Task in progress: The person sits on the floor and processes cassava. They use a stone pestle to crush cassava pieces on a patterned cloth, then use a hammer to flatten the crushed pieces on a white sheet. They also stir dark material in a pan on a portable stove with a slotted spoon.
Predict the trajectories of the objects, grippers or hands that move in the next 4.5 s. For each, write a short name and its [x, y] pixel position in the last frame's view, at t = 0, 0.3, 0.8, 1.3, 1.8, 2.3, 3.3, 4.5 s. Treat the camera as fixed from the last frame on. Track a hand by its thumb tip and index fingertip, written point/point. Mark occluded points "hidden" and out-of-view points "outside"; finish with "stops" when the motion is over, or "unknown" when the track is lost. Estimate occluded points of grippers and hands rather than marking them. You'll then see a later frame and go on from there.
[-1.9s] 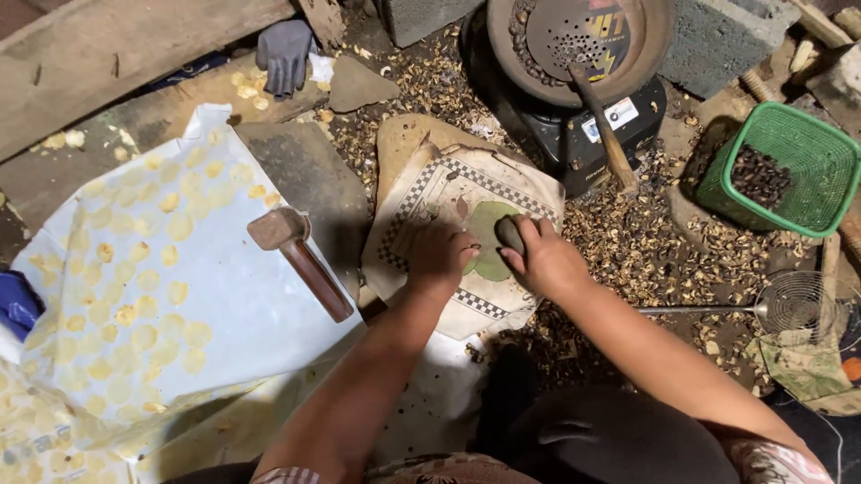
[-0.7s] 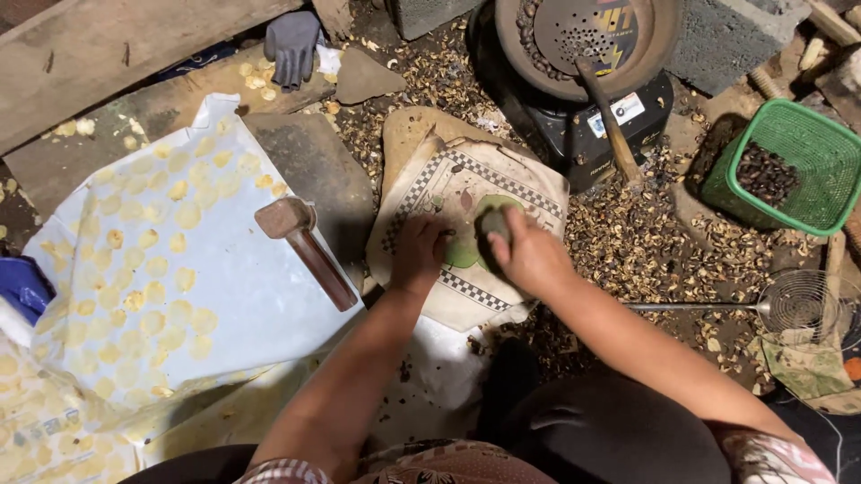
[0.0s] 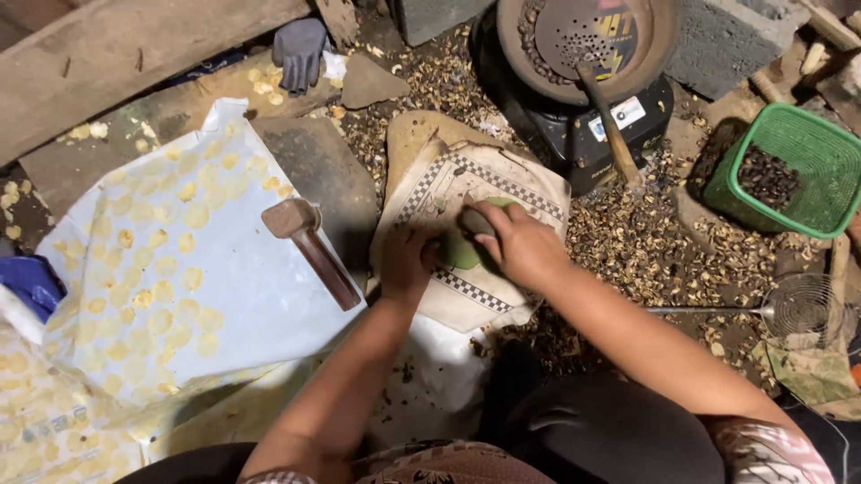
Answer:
rounded grey stone pestle: [478, 222] [471, 219] [472, 225] [504, 208] [522, 224] stops
small roasted nut: hidden hidden hidden hidden hidden [484, 280] hidden [402, 472]
left hand: [438, 247]/[432, 235] [443, 245]/[439, 234] [443, 244]/[437, 237] [443, 244]/[441, 235] [456, 255]/[452, 236] [489, 288]/[486, 278] [444, 271]/[442, 240] outside/[410, 445]
right hand: [483, 241]/[480, 210] [475, 240]/[474, 214] [470, 244]/[470, 216] [495, 239]/[487, 222] [481, 256]/[485, 251] [486, 277]/[491, 293] [560, 80]/[564, 65] outside

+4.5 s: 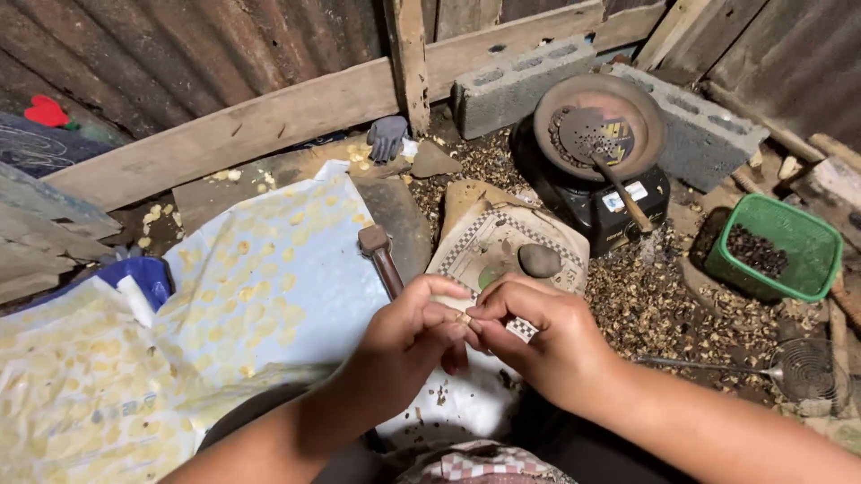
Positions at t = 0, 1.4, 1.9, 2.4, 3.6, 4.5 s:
square-headed metal hammer: [381, 258] [381, 258] [381, 258] [368, 241] [337, 230] [346, 227]
bluish-white plastic sheet: [276, 282] [276, 282] [277, 280] [295, 290] [277, 292] [276, 285]
small roasted nut: [464, 317] [386, 322] hidden hidden hidden hidden
left hand: [457, 334]/[468, 307] [392, 337]/[383, 321] [304, 256]/[315, 247] [288, 254]/[296, 260] [305, 255]/[294, 245] [307, 272]/[293, 251]
right hand: [479, 337]/[480, 330] [399, 323]/[396, 318] [427, 324]/[416, 329] [367, 258]/[388, 257] [338, 246]/[360, 239] [345, 240]/[366, 221]

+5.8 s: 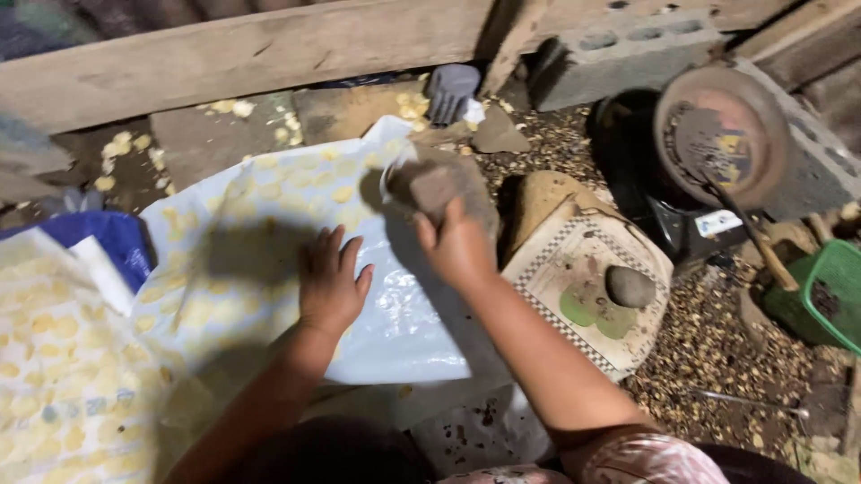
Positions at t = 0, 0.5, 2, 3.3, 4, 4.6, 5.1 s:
square-headed metal hammer: [430, 198] [430, 227] stops
slotted spoon with wooden handle: [712, 180] [712, 180] [719, 171] [740, 163] [758, 158] [732, 186] [730, 186]
left hand: [374, 264]/[361, 236] [342, 257]/[343, 222] [536, 430]/[533, 379] [536, 435]/[536, 387] [530, 435]/[532, 385] [524, 420]/[513, 376] [608, 481]/[608, 470]
right hand: [419, 221]/[448, 211] [525, 263]/[532, 259] [750, 235]/[742, 221] [762, 257]/[766, 227] [769, 244]/[775, 215] [749, 260]/[742, 243] [756, 266]/[752, 249]

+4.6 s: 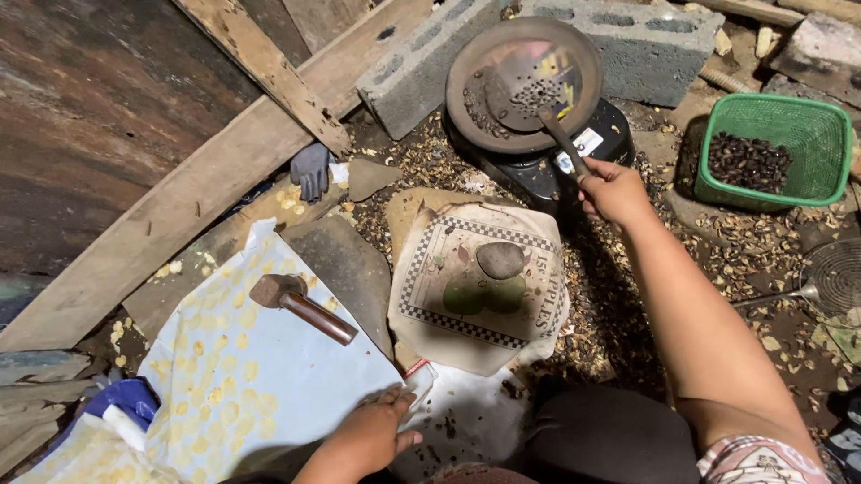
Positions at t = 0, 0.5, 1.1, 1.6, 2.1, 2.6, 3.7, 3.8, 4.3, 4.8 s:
rounded grey stone pestle: [500, 259] [500, 259] [500, 259] [500, 259] [500, 259] [500, 259] [498, 274] [498, 271] [472, 274] [487, 248]
slotted spoon with wooden handle: [545, 113] [536, 118] [544, 116] [526, 128] [488, 159] [525, 133] [525, 119] stops
left hand: [416, 435]/[409, 394] [520, 462]/[540, 446] [469, 304]/[470, 309] [467, 300]/[469, 292] [419, 187]/[444, 185] [427, 279]/[433, 274] [467, 294]/[473, 286] [469, 294]/[473, 286] [446, 294]/[449, 285] [470, 269]/[468, 259]
right hand: [583, 178]/[576, 163] [585, 183]/[585, 165] [590, 184]/[595, 167] [586, 189]/[591, 172] [576, 235]/[575, 206] [557, 173]/[571, 163] [499, 288]/[500, 259] [499, 287]/[501, 257] [476, 283]/[475, 257] [489, 261]/[494, 234]

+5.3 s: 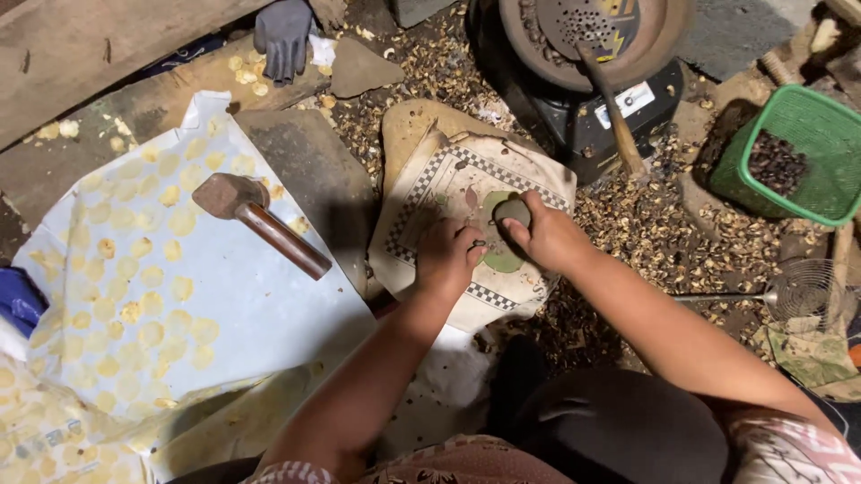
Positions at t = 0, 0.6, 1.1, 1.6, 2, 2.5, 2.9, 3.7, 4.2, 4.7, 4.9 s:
rounded grey stone pestle: [513, 214] [509, 216] [525, 205] [537, 215] stops
small roasted nut: [480, 243] [479, 253] [500, 242] [525, 229] [547, 217] [517, 230] [509, 236] [492, 251] [489, 258] hidden hidden
left hand: [482, 254]/[477, 243] [483, 255]/[479, 245] [472, 243]/[467, 234] [479, 228]/[476, 225] [542, 173]/[525, 154] [512, 230]/[512, 222] [504, 244]/[502, 234] [488, 254]/[482, 244] [486, 263]/[483, 255] [379, 286]/[398, 294] [235, 326]/[248, 307]
right hand: [507, 229]/[520, 207] [500, 233]/[515, 212] [523, 232]/[526, 195] [499, 243]/[501, 239] [548, 226]/[548, 218] [533, 235]/[528, 227] [518, 242]/[514, 234] [497, 246]/[495, 246] [490, 250]/[490, 253] [513, 318]/[519, 309] [468, 318]/[481, 313]

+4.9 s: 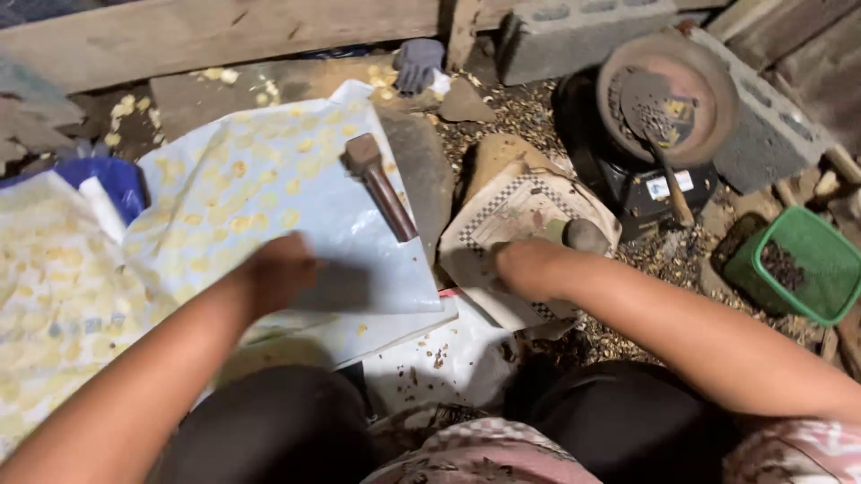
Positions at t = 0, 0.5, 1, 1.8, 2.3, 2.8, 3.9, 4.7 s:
square-headed metal hammer: [377, 180] [341, 196] [315, 151] [298, 171] [277, 132] [308, 188] [344, 173] [344, 173]
slotted spoon with wooden handle: [652, 136] [652, 136] [652, 136] [652, 136] [652, 136] [652, 136] [656, 116] [639, 102]
bluish-white plastic sheet: [280, 215] [269, 245] [260, 240] [249, 237] [242, 233] [247, 231] [292, 205] [295, 195]
left hand: [301, 254]/[309, 246] [167, 230]/[167, 228] [238, 214]/[241, 208] [291, 189]/[296, 195] [270, 219]/[272, 216] [275, 220]/[281, 225] [330, 320]/[351, 305] [360, 326]/[377, 288]
right hand: [516, 282]/[523, 284] [372, 228]/[395, 205] [341, 182]/[367, 178] [330, 201]/[350, 195] [317, 170]/[344, 165] [338, 197]/[352, 208] [651, 188]/[659, 171] [636, 190]/[652, 161]

